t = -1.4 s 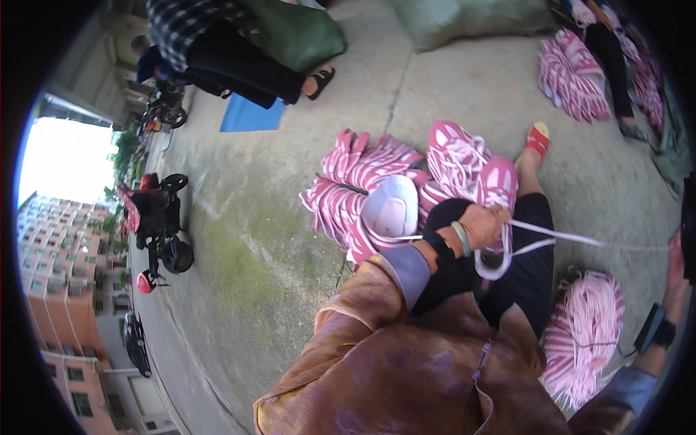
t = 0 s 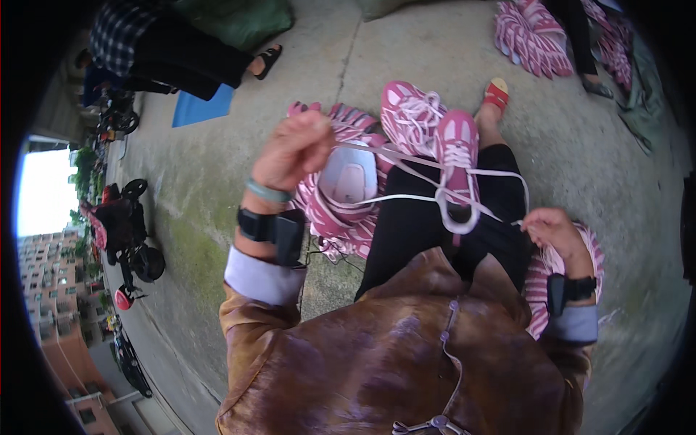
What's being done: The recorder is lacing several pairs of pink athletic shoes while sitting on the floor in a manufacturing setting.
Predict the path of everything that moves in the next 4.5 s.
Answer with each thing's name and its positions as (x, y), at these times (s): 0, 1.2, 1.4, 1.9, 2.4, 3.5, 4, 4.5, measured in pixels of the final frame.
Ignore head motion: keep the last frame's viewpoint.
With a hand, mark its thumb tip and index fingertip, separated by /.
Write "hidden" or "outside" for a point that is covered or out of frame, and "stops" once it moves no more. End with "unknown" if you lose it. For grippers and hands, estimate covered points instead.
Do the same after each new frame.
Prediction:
left hand: (325, 126)/(327, 140) (446, 183)/(438, 184) (439, 179)/(435, 180) (436, 177)/(431, 178) (430, 188)/(428, 189) (430, 187)/(428, 179) (430, 183)/(432, 178) (432, 191)/(432, 190)
right hand: (530, 225)/(526, 228) (483, 188)/(486, 189) (480, 190)/(482, 190) (487, 187)/(486, 175) (483, 174)/(478, 166) (476, 187)/(477, 187) (471, 189)/(474, 186) (472, 187)/(477, 180)

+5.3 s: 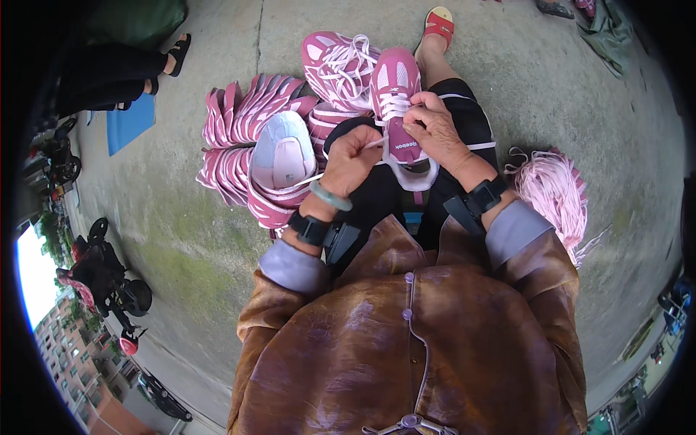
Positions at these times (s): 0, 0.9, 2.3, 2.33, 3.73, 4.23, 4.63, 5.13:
left hand: (380, 151)/(384, 145) (398, 125)/(393, 119) (379, 138)/(380, 126) (381, 137)/(382, 126) (395, 133)/(388, 128) (387, 138)/(381, 134) (385, 133)/(384, 130) (393, 127)/(391, 123)
right hand: (408, 128)/(412, 122) (409, 122)/(409, 120) (473, 78)/(472, 69) (472, 77)/(470, 68) (421, 136)/(422, 123) (419, 135)/(420, 122) (413, 142)/(412, 127) (416, 137)/(413, 126)

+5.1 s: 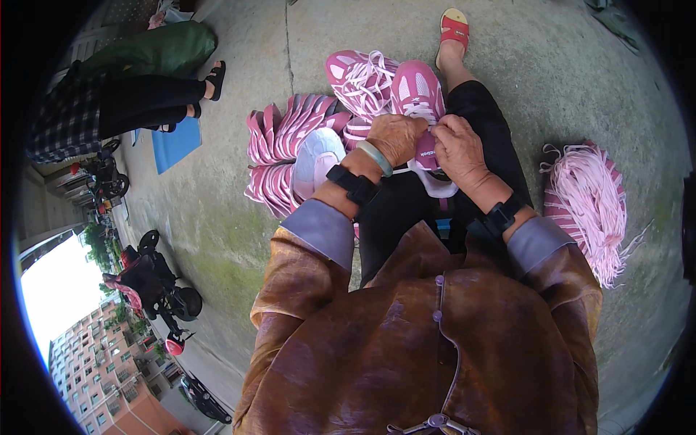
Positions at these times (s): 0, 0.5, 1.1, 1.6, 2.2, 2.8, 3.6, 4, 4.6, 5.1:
left hand: (418, 134)/(416, 131) (417, 132)/(417, 129) (361, 166)/(359, 137) (368, 150)/(369, 132) (327, 119)/(369, 131) (354, 111)/(377, 115) (403, 136)/(406, 128) (407, 146)/(404, 137) (312, 217)/(305, 218) (319, 215)/(312, 213)
right hand: (440, 142)/(436, 132) (435, 134)/(436, 128) (570, 146)/(569, 143) (463, 141)/(454, 119) (462, 134)/(458, 122) (461, 132)/(459, 126) (461, 131)/(459, 124) (460, 131)/(458, 124) (466, 133)/(467, 128) (569, 149)/(568, 142)

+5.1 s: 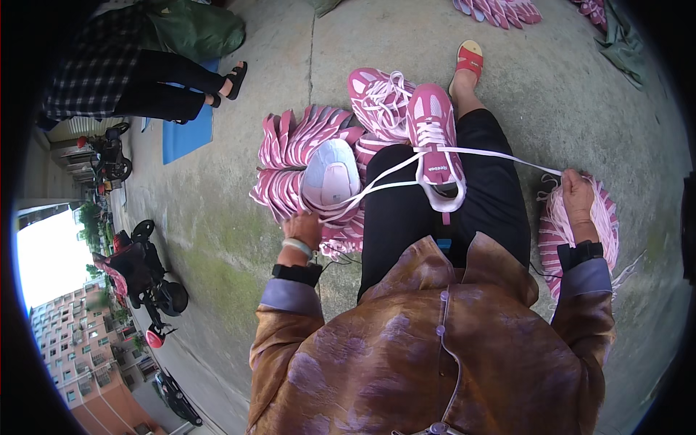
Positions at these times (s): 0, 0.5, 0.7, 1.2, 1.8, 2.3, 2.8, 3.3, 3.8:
left hand: (323, 222)/(316, 220) (422, 168)/(410, 141) (411, 168)/(410, 156) (334, 181)/(337, 178) (295, 208)/(291, 209) (425, 150)/(430, 145) (428, 152)/(430, 146) (426, 149)/(425, 144) (422, 168)/(412, 167)
right hand: (565, 176)/(564, 169) (468, 155)/(468, 153) (500, 154)/(502, 156) (597, 160)/(597, 155) (587, 180)/(588, 179) (464, 162)/(464, 143) (473, 151)/(474, 139) (478, 146)/(479, 137) (478, 144)/(479, 139)

